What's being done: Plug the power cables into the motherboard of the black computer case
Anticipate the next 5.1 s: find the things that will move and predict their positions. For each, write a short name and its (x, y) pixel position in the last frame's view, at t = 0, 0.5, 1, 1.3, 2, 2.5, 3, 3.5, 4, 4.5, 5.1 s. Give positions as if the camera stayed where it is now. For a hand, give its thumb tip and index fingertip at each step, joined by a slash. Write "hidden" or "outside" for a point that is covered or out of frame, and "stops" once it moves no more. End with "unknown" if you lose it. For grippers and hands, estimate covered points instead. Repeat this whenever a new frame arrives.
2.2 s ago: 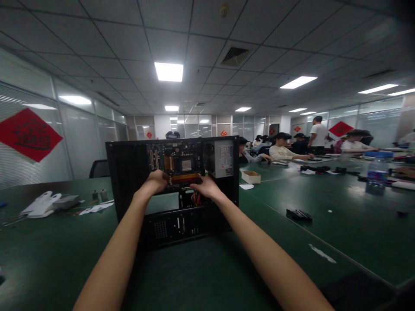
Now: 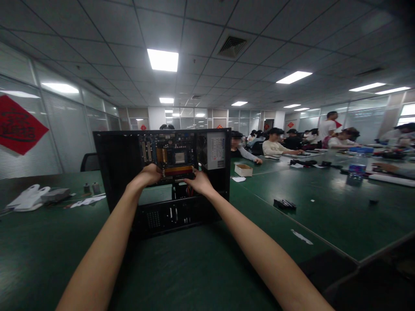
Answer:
multicolored power cable bundle: (190, 190) (190, 190) (190, 189) (190, 189) (185, 187) (183, 183) (186, 182) (182, 185) (184, 188) (184, 188) (179, 187)
left hand: (161, 178)/(163, 179) (164, 179)/(165, 178) (164, 178)/(166, 178) (165, 179)/(165, 178) (168, 176)/(171, 176) (177, 175)/(184, 172) (181, 172)/(185, 167) (179, 177)/(184, 173) (177, 183)/(178, 186) (176, 183)/(176, 184) (175, 181)/(175, 183)
right hand: (184, 180)/(185, 171) (184, 180)/(185, 173) (184, 180)/(186, 177) (184, 180)/(187, 177) (180, 173)/(182, 171) (181, 164)/(177, 169) (189, 160)/(181, 168) (188, 176)/(183, 173) (194, 182)/(190, 181) (191, 184)/(190, 183) (185, 182)/(184, 181)

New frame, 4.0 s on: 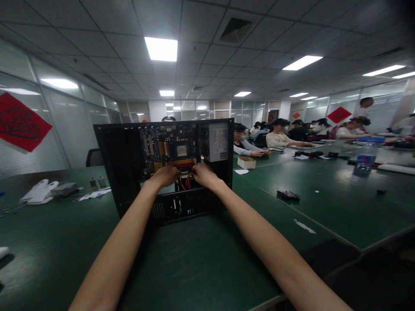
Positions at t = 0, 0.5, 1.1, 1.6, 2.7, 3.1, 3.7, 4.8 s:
right hand: (196, 175)/(193, 174) (194, 177)/(192, 176) (187, 175)/(186, 173) (187, 173)/(184, 172) stops

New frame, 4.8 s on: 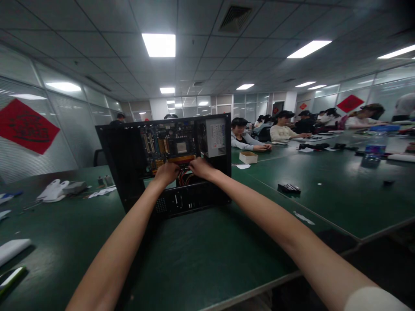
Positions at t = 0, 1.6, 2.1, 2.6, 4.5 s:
black computer case: (168, 168) (139, 179) (140, 179) (145, 179) (162, 168)
right hand: (189, 167)/(192, 169) (109, 221)/(111, 214) (111, 224)/(111, 214) (117, 236)/(116, 230) (200, 182)/(208, 180)

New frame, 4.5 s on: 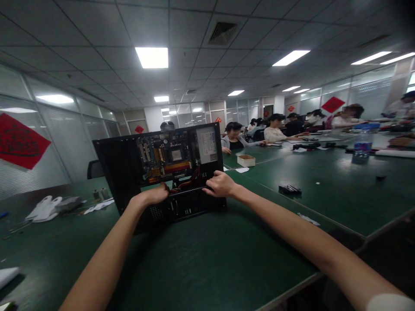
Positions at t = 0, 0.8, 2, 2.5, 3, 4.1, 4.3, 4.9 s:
left hand: (166, 192)/(168, 189) (174, 184)/(173, 186) (179, 191)/(183, 164) (176, 178)/(182, 164) (172, 176)/(176, 161) (171, 176)/(172, 171) (173, 179)/(175, 179) (174, 184)/(177, 183)
right hand: (203, 190)/(211, 187) (203, 194)/(214, 191) (181, 174)/(189, 176) (173, 173)/(179, 180) (172, 169)/(177, 177) (184, 174)/(178, 172) (194, 176)/(189, 174) (192, 184)/(193, 183)

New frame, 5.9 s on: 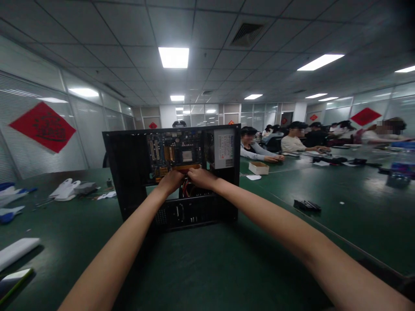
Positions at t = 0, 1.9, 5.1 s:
black computer case: (174, 179) (174, 179) (154, 181)
left hand: (183, 180)/(186, 181) (184, 180)/(186, 182) (151, 184)/(150, 186)

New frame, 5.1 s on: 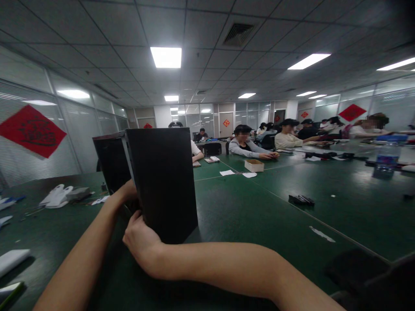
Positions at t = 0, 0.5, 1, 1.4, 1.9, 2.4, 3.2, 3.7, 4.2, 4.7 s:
black computer case: (150, 184) (150, 183) (159, 183) (159, 183) (161, 183) stops
multicolored power cable bundle: hidden (180, 194) (180, 194) (191, 189) (191, 189) (193, 185) (186, 178) (197, 176) (196, 176) (184, 181)
left hand: (147, 187)/(146, 189) (142, 187)/(138, 193) (169, 199)/(166, 203) (174, 201)/(169, 210) (176, 199)/(167, 205) (178, 198)/(177, 198) (178, 163)/(178, 157) (187, 174)/(188, 171) (185, 161)/(191, 148) (179, 167)/(183, 164)
right hand: (128, 235)/(133, 224) (174, 217)/(178, 205) (205, 200)/(211, 199) (201, 208)/(213, 200) (203, 203)/(215, 198) (202, 204)/(213, 197) (175, 160)/(178, 165) (194, 160)/(193, 161) (191, 154)/(186, 146) (189, 169)/(181, 162)

